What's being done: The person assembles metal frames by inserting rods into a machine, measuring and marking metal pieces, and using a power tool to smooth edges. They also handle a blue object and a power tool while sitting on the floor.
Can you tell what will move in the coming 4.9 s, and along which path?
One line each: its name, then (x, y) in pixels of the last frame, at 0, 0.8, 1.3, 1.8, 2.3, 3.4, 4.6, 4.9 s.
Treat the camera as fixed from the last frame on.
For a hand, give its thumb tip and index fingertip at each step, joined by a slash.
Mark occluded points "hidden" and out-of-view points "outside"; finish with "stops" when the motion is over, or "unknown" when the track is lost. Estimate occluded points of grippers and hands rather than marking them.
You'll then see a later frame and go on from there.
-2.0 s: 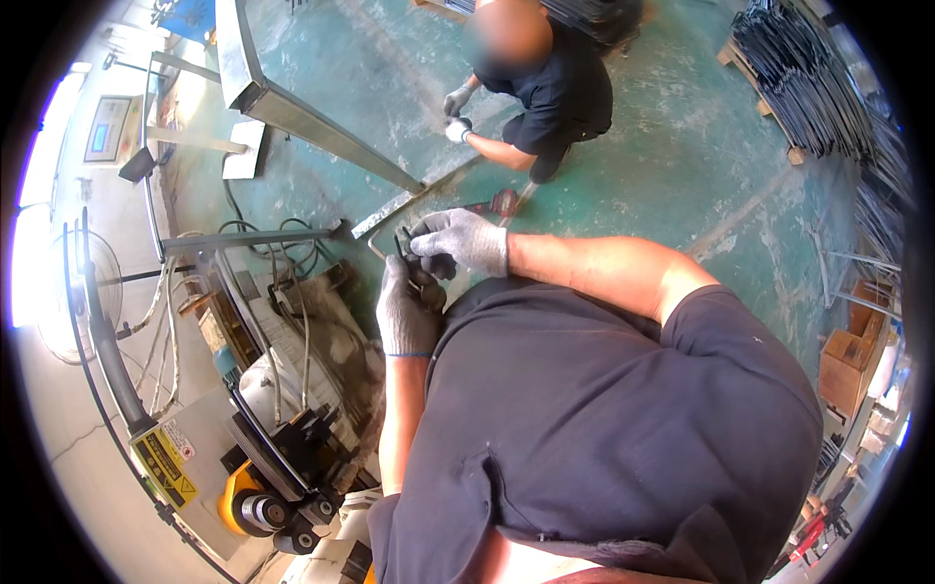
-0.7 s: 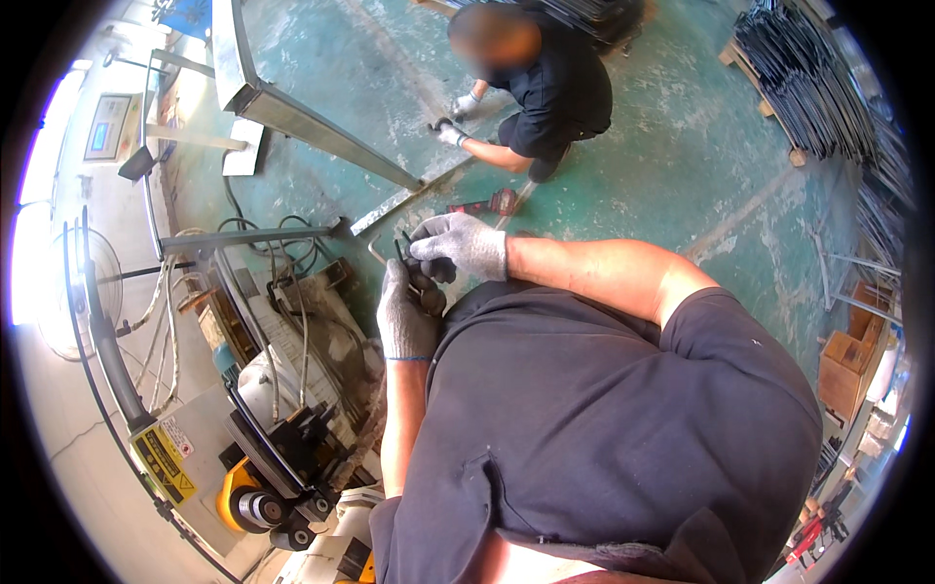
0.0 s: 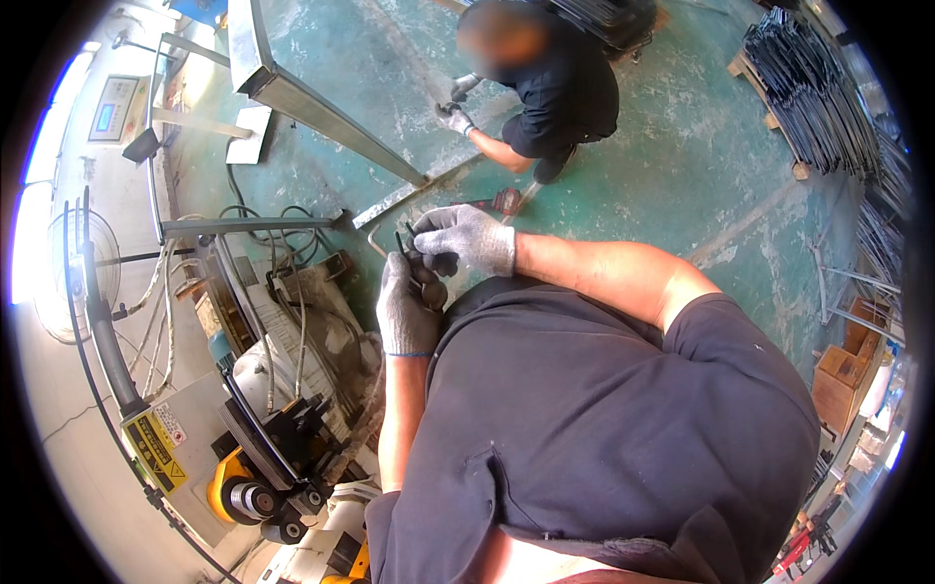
bunch of hex keys: (390, 247) (388, 246) (387, 244) (385, 245) (386, 246) (399, 254) (466, 237) (467, 235)
short black metal pin: (411, 231) (408, 229) (408, 228) (412, 226) (412, 225) (421, 232) (486, 227) (488, 223)
left hand: (391, 257)/(413, 261) (387, 254)/(412, 262) (389, 254)/(410, 257) (383, 251)/(412, 259) (383, 255)/(412, 260) (396, 263)/(424, 266) (458, 243)/(485, 248) (461, 240)/(488, 246)
right hand: (417, 240)/(412, 245) (416, 239)/(408, 241) (416, 239)/(409, 242) (419, 234)/(413, 241) (420, 232)/(415, 244) (430, 242)/(424, 250) (490, 234)/(487, 242) (492, 231)/(489, 236)

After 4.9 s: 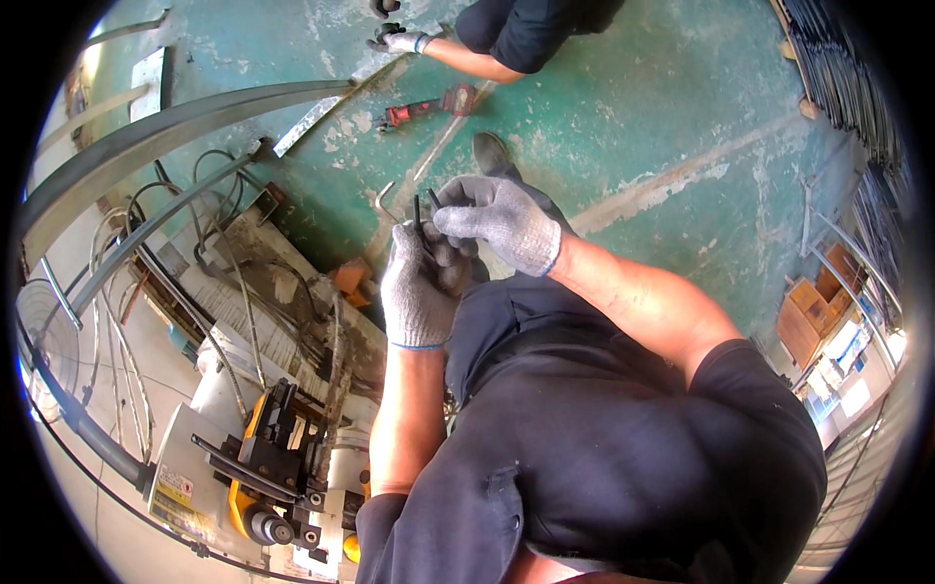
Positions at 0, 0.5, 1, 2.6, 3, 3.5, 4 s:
bunch of hex keys: (405, 218) (406, 215) (415, 223) (282, 529) (259, 562) (220, 556) hidden
short black metal pin: (434, 200) (436, 199) (441, 196) hidden hidden hidden (191, 448)
left hand: (397, 226)/(436, 233) (391, 220)/(441, 239) (409, 231)/(442, 247) (290, 528)/(289, 529) (272, 563)/(273, 565) (225, 557)/(228, 555) (223, 543)/(225, 538)
right hand: (440, 218)/(437, 216) (440, 219)/(440, 213) (446, 217)/(441, 213) (196, 559)/(188, 548) (195, 524)/(188, 515) (185, 547)/(185, 545) (204, 454)/(177, 441)

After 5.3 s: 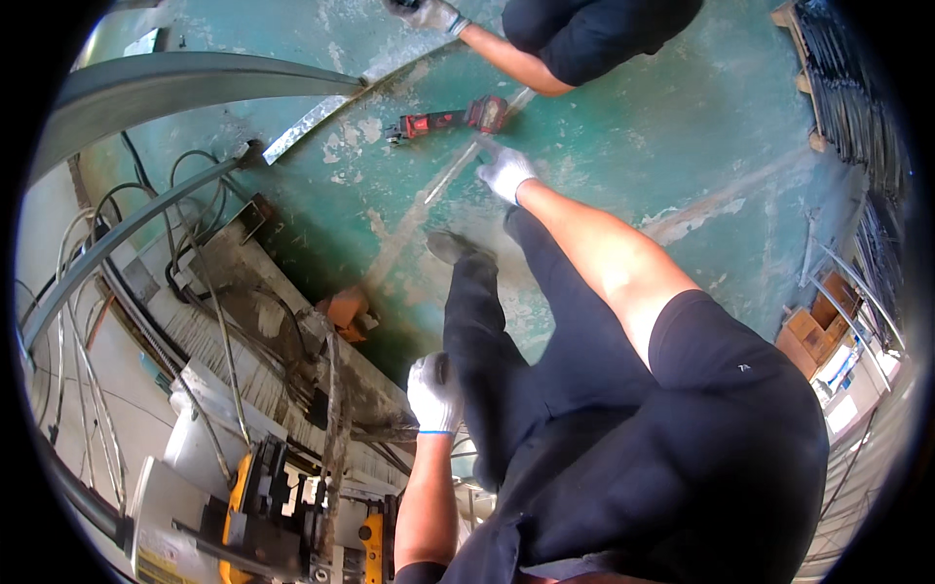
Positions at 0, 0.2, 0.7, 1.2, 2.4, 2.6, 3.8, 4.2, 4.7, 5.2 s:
red cordless angle grinder: (449, 120) (449, 120) (445, 124) (434, 176) (491, 323) (550, 334) (817, 235) (832, 262) (826, 242) (839, 254)
short black metal pin: hidden hidden hidden hidden hidden hidden (757, 344) (777, 323) (789, 323) (800, 288)
left hand: (449, 363)/(446, 357) (449, 346)/(449, 342) (430, 336)/(427, 330) (439, 313)/(434, 308) (506, 334)/(508, 309) (546, 351)/(551, 315) (816, 257)/(813, 237) (832, 277)/(831, 260) (822, 248)/(824, 249) (838, 256)/(837, 256)
right hand: (483, 166)/(476, 142) (464, 146)/(457, 139) (445, 121)/(442, 116) (437, 193)/(439, 183) (474, 355)/(467, 313) (552, 362)/(551, 311) (759, 343)/(755, 336) (777, 324)/(776, 319) (790, 324)/(785, 321) (798, 291)/(797, 288)

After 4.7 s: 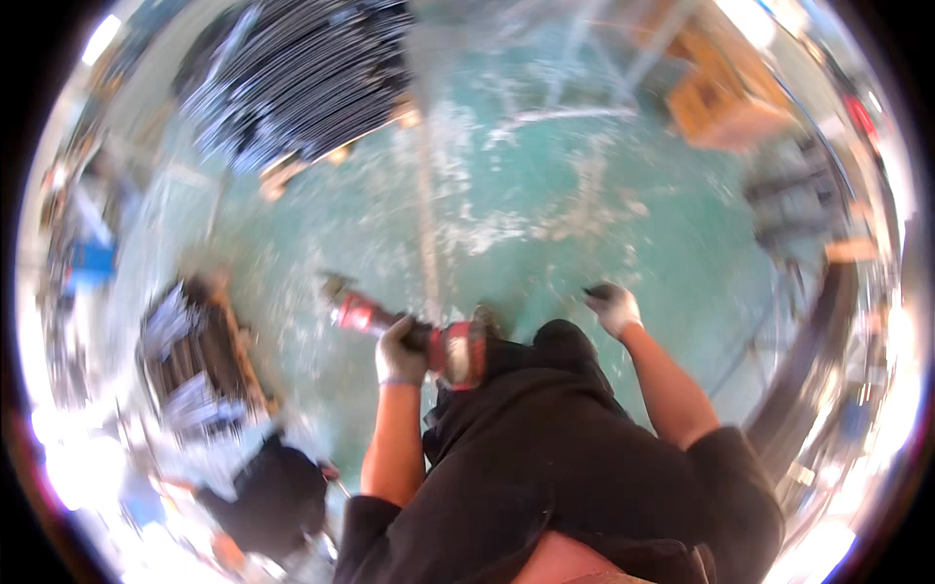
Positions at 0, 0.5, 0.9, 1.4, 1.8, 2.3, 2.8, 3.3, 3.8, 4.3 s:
red cordless angle grinder: (397, 327) (401, 306) (374, 338) (262, 335) (221, 339) (173, 308) (158, 311) (121, 307) (114, 334) (144, 346)
short black metal pin: (593, 292) (570, 215) (464, 190) (412, 157) (287, 165) (177, 189) (169, 193) (143, 215) (115, 248) (96, 273)
left hand: (412, 324)/(412, 323) (414, 291)/(416, 291) (373, 323)/(376, 317) (263, 323)/(260, 321) (223, 327)/(223, 327) (172, 300)/(173, 298) (164, 301)/(164, 300) (127, 295)/(126, 295) (116, 327)/(116, 333) (142, 341)/(143, 346)
right hand: (589, 301)/(590, 295) (570, 226)/(571, 219) (464, 197)/(466, 193) (408, 166)/(418, 163) (354, 178)/(360, 169) (177, 193)/(180, 191) (168, 197)/(173, 194) (142, 217)/(146, 214) (160, 217)/(166, 211) (96, 274)/(98, 273)

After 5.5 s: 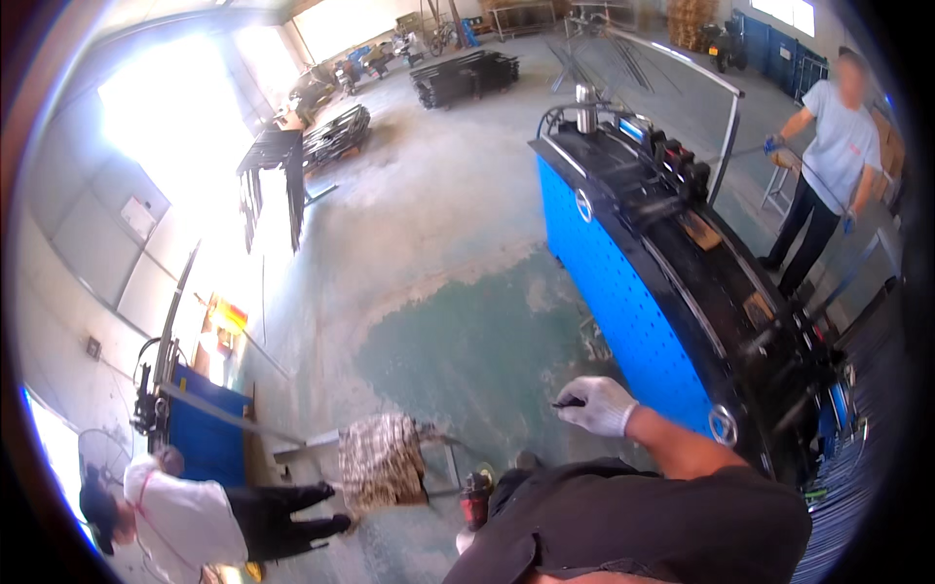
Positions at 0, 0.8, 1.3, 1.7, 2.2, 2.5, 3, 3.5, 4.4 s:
red cordless angle grinder: (476, 504) (392, 361) (381, 242) (396, 188) (424, 156) (433, 129) (461, 119) (472, 92) (477, 80)
short black metal pin: (565, 404) (435, 207) (493, 159) (473, 121) (505, 110) (513, 103) (505, 63) (522, 45) hidden
left hand: (478, 536)/(470, 535) (401, 377)/(397, 377) (381, 254)/(380, 255) (396, 194)/(394, 195) (420, 158)/(419, 162) (431, 131)/(430, 135) (461, 118)/(457, 124) (471, 92)/(470, 95) (478, 79)/(477, 82)
right hand: (558, 424)/(556, 412) (435, 207)/(438, 207) (486, 160)/(493, 163) (470, 121)/(474, 123) (502, 109)/(505, 111) (511, 102)/(513, 104) (503, 64)/(504, 63) (521, 46)/(521, 45) (551, 83)/(555, 84)

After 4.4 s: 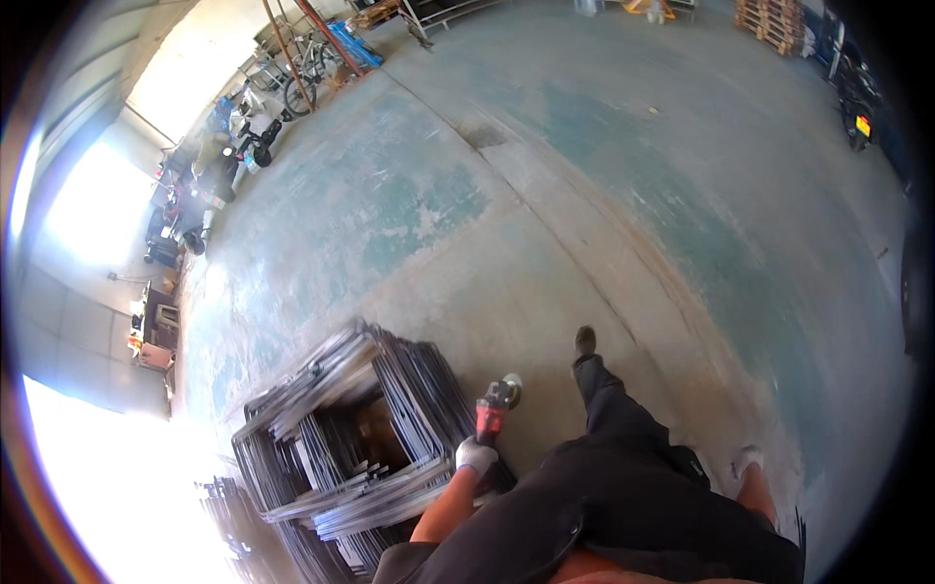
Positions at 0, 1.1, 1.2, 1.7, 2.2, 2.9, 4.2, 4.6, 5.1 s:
red cordless angle grinder: (488, 428) (402, 220) (390, 205) (393, 168) (375, 108) (379, 61) (352, 36) (350, 40) (346, 45)
left hand: (496, 454)/(489, 446) (407, 231)/(403, 234) (397, 212)/(394, 214) (390, 172)/(389, 180) (375, 110)/(373, 115) (379, 60)/(378, 63) (357, 34)/(356, 36) (351, 39)/(352, 39) (345, 46)/(346, 45)
right hand: (733, 461)/(739, 460) (597, 186)/(601, 194) (569, 157)/(578, 164) (486, 77)/(492, 79) (499, 83)/(505, 87) (452, 41)/(454, 41) (410, 21)/(413, 22) (371, 17)/(373, 18) (362, 23)/(364, 23)

